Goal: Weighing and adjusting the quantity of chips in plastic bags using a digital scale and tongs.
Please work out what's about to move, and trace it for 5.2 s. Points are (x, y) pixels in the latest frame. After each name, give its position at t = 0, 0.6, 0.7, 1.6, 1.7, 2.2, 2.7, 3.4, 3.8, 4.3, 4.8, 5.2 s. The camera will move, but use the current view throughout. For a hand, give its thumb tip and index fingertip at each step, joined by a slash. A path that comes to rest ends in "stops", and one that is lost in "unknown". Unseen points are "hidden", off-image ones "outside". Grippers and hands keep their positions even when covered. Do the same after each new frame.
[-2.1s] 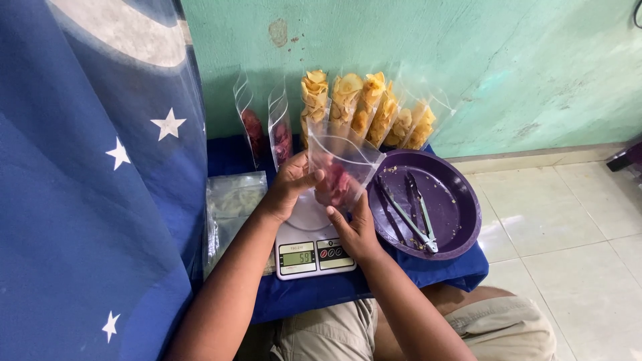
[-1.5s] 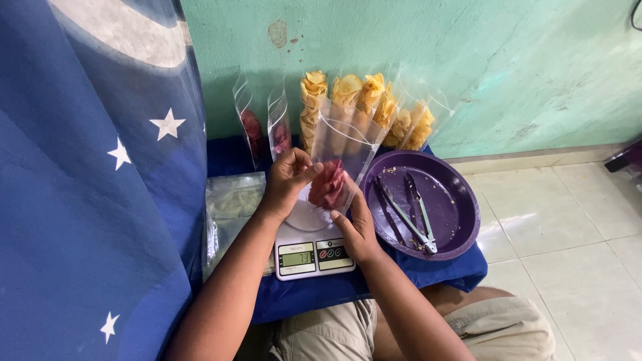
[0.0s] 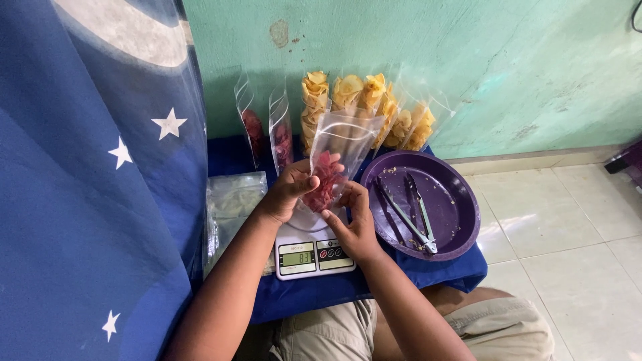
clear zip bag of red chips: (333, 165) (341, 186) (342, 194) (343, 205) (343, 205) (345, 205) (346, 204) (346, 204) (347, 204) (351, 197) (354, 189) (354, 187)
left hand: (317, 181)/(337, 158) (301, 180)/(328, 176) (292, 176)/(331, 174) (309, 170)/(338, 169) (310, 171)/(338, 169) (323, 176)/(341, 173) (326, 175)/(340, 171) (324, 172)/(341, 172) (321, 173)/(341, 174) (314, 169)/(342, 173) (322, 190)/(343, 170) (338, 200)/(344, 170)
right hand: (323, 213)/(342, 182) (329, 207)/(345, 191) (331, 208)/(342, 194) (323, 213)/(338, 187) (323, 213)/(338, 186) (319, 214)/(330, 190) (321, 213)/(332, 191) (321, 214)/(333, 190) (321, 215)/(332, 193) (324, 210)/(333, 189) (332, 207)/(338, 185) (332, 208)/(339, 183)

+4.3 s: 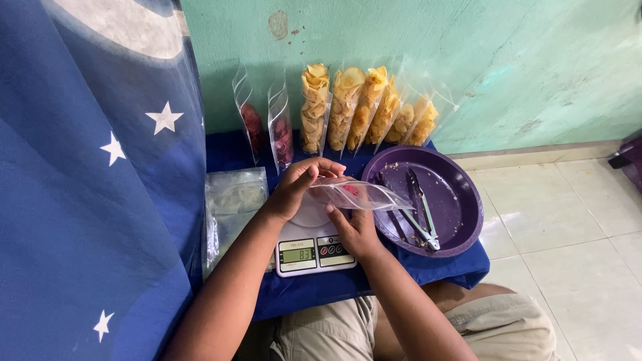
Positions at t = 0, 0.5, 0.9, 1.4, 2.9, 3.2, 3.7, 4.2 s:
clear zip bag of red chips: (352, 194) (355, 185) (355, 183) stops
left hand: (314, 165)/(342, 169) (322, 186)/(344, 166) (339, 196)/(345, 166) (342, 203)/(344, 178) (344, 199)/(344, 184) (345, 198)/(344, 181) (345, 193)/(344, 175) (345, 193)/(344, 176)

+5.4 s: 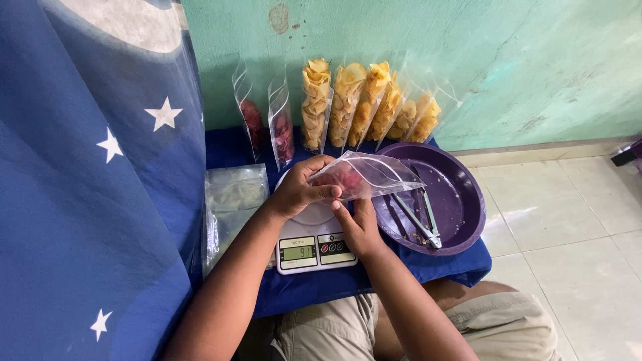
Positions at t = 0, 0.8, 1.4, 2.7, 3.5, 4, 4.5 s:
clear zip bag of red chips: (359, 176) (359, 176) (358, 171) (352, 163) (348, 156) (346, 155) (342, 154)
left hand: (346, 190)/(345, 173) (347, 191)/(346, 176) (345, 186)/(349, 175) (329, 169)/(341, 178) (333, 169)/(348, 172) (336, 173)/(350, 172) (335, 167)/(346, 158)
right hand: (335, 204)/(342, 175) (335, 203)/(345, 175) (334, 205)/(346, 179) (326, 209)/(339, 185) (327, 208)/(341, 186) (328, 208)/(343, 176) (340, 198)/(374, 165)

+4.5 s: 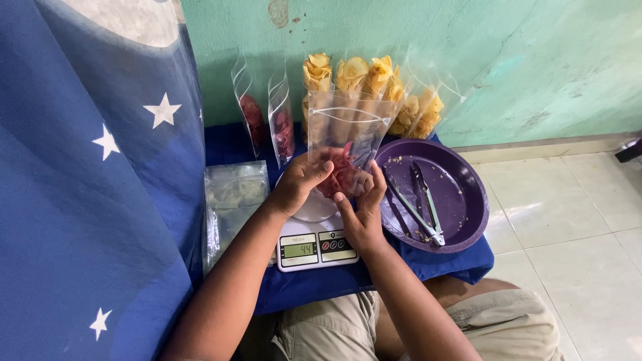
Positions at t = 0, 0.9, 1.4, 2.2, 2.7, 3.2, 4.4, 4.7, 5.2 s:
clear zip bag of red chips: (343, 150) (344, 150) (350, 151) (358, 160) (355, 158) stops
left hand: (336, 164)/(347, 154) (315, 158)/(337, 160) (324, 160)/(344, 157) (336, 168)/(351, 150) (335, 169)/(332, 158) (340, 176)/(331, 167) (345, 178)/(345, 157) stops
right hand: (340, 195)/(375, 161) (325, 208)/(362, 162) (327, 213)/(365, 160) (347, 204)/(349, 170) (350, 196)/(355, 163) (337, 202)/(353, 166) stops

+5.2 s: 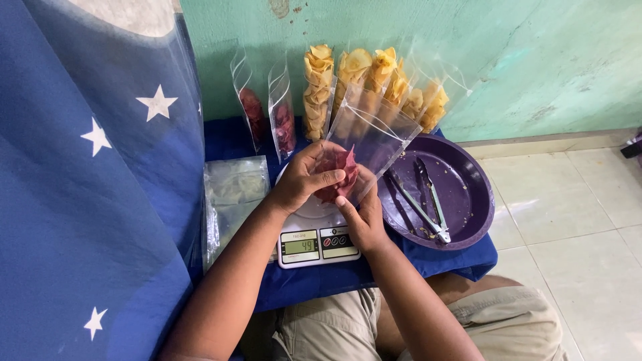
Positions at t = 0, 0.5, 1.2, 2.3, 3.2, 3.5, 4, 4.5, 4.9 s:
clear zip bag of red chips: (358, 149) (358, 149) (357, 149) (343, 168) (345, 165) (347, 163) (355, 156) stops
left hand: (347, 173)/(347, 151) (346, 173)/(348, 153) (345, 170)/(347, 153) (339, 159)/(338, 174) (339, 155)/(333, 170) (338, 157)/(334, 172) (336, 160)/(337, 170) (335, 160)/(339, 167) (334, 160)/(342, 166)
right hand: (340, 197)/(353, 164) (345, 197)/(355, 163) (345, 197)/(355, 162) (357, 203)/(353, 152) (353, 204)/(357, 154) (351, 203)/(359, 152) (344, 204)/(353, 160) (346, 201)/(353, 161) (340, 204)/(348, 163)

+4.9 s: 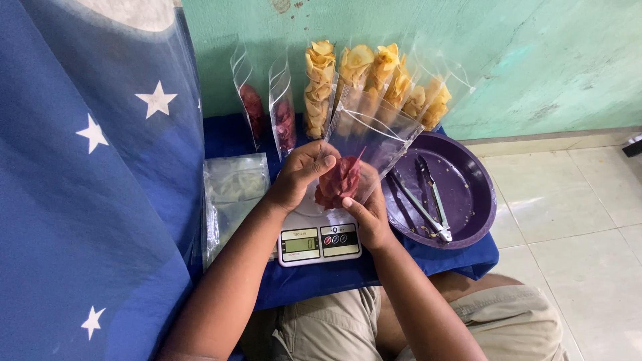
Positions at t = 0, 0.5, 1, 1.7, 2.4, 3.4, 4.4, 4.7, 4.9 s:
left hand: (335, 158)/(343, 164) (333, 157)/(342, 164) (333, 157)/(342, 164) (331, 156)/(342, 163) (337, 164)/(343, 165) (347, 179)/(334, 161) stops

